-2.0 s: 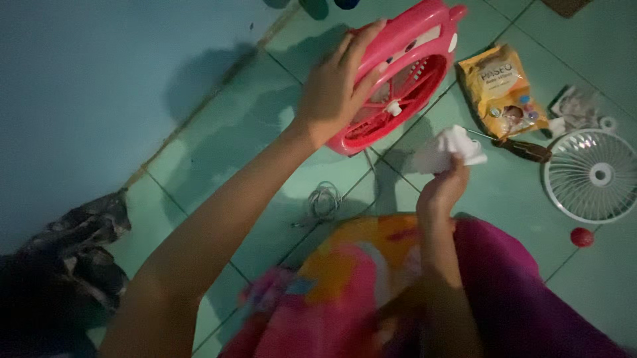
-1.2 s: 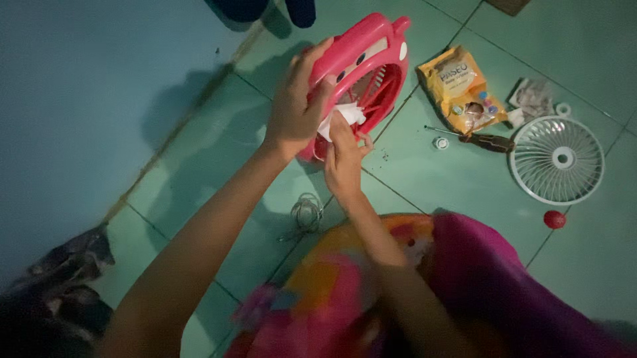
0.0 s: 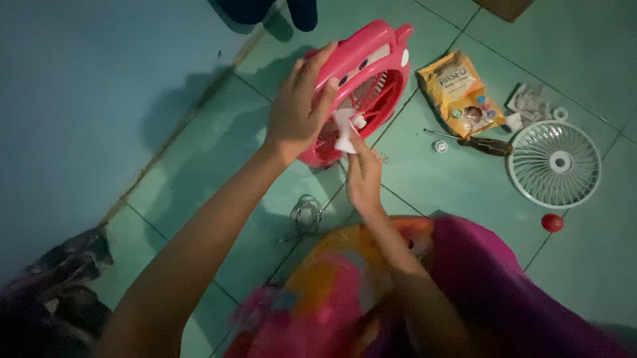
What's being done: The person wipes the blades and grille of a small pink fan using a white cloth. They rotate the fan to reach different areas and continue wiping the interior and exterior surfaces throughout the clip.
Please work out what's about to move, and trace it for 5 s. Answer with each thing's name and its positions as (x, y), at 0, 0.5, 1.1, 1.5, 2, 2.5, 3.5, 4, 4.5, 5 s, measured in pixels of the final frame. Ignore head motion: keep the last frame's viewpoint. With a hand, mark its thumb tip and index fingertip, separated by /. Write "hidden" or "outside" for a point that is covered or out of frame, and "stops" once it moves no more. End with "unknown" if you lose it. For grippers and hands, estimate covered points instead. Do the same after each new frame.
small pink fan: (353, 93) (354, 92) (359, 90) (354, 94) (358, 94) (357, 99) (345, 98) (338, 103) (332, 108) (329, 109)
white cloth: (345, 130) (351, 107) (343, 138) (332, 140) (339, 136) (340, 149) (331, 144) (328, 134) (314, 137) (301, 139)
left hand: (332, 83)/(328, 45) (330, 85)/(328, 48) (337, 83)/(334, 44) (336, 87)/(331, 47) (340, 92)/(334, 51) (342, 98)/(335, 55) (313, 108)/(293, 67) (296, 103)/(273, 76) (294, 91)/(271, 80) (290, 94)/(263, 90)
right hand: (351, 150)/(347, 129) (347, 109)/(337, 96) (340, 158)/(337, 149) (325, 153)/(318, 143) (334, 148)/(321, 141) (338, 138)/(322, 133) (334, 145)/(324, 146) (337, 143)/(326, 135) (318, 151)/(320, 139) (300, 152)/(300, 157)

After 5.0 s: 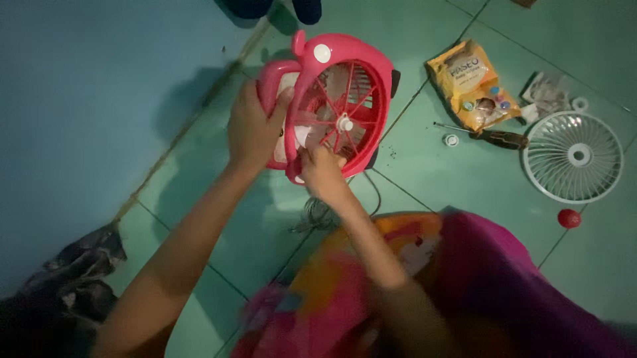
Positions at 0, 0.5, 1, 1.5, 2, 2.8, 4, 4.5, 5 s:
small pink fan: (329, 107) (325, 125) (328, 124) (329, 124) (334, 131) (343, 131) (347, 135) (348, 141) (346, 142)
white cloth: (304, 137) (314, 157) (323, 133) (322, 129) (317, 133) (322, 136) (350, 118) (362, 133) (372, 127)
left hand: (291, 93)/(264, 89) (279, 125)/(260, 122) (283, 129)/(264, 127) (286, 127)/(269, 125) (292, 135)/(271, 133) (299, 137)/(278, 132) (303, 143)/(281, 135) (305, 142)/(286, 135) (299, 143)/(282, 136)
right hand: (302, 150)/(303, 155) (326, 168)/(311, 156) (327, 139)/(322, 126) (321, 152)/(336, 136) (317, 127)/(308, 119) (324, 144)/(311, 143) (350, 112)/(342, 102) (370, 146)/(367, 129) (391, 128)/(383, 118)

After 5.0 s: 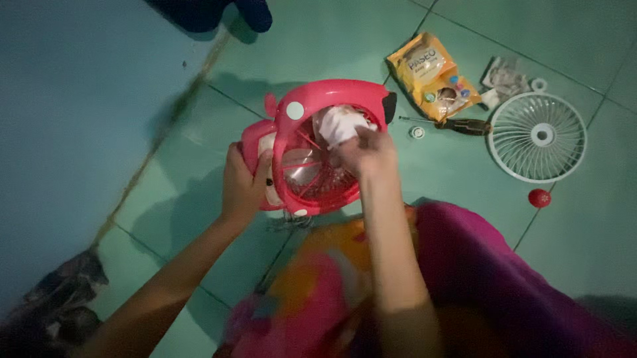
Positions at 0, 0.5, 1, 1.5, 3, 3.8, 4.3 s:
small pink fan: (317, 146) (316, 150) (322, 150) (323, 152) (337, 147) (350, 148) (350, 144)
white cloth: (343, 125) (341, 125) (352, 127) (347, 130) (390, 147) (418, 164) (408, 186)
left hand: (268, 153)/(252, 147) (266, 158)/(248, 148) (273, 154)/(253, 141) (275, 158)/(254, 142) (305, 128)/(280, 108) (348, 125)/(324, 96) (350, 122)/(326, 95)
right hand: (362, 124)/(354, 114) (357, 123)/(348, 114) (369, 127)/(363, 115) (362, 127)/(355, 111) (416, 156)/(407, 143) (413, 189)/(398, 168) (432, 200)/(420, 186)

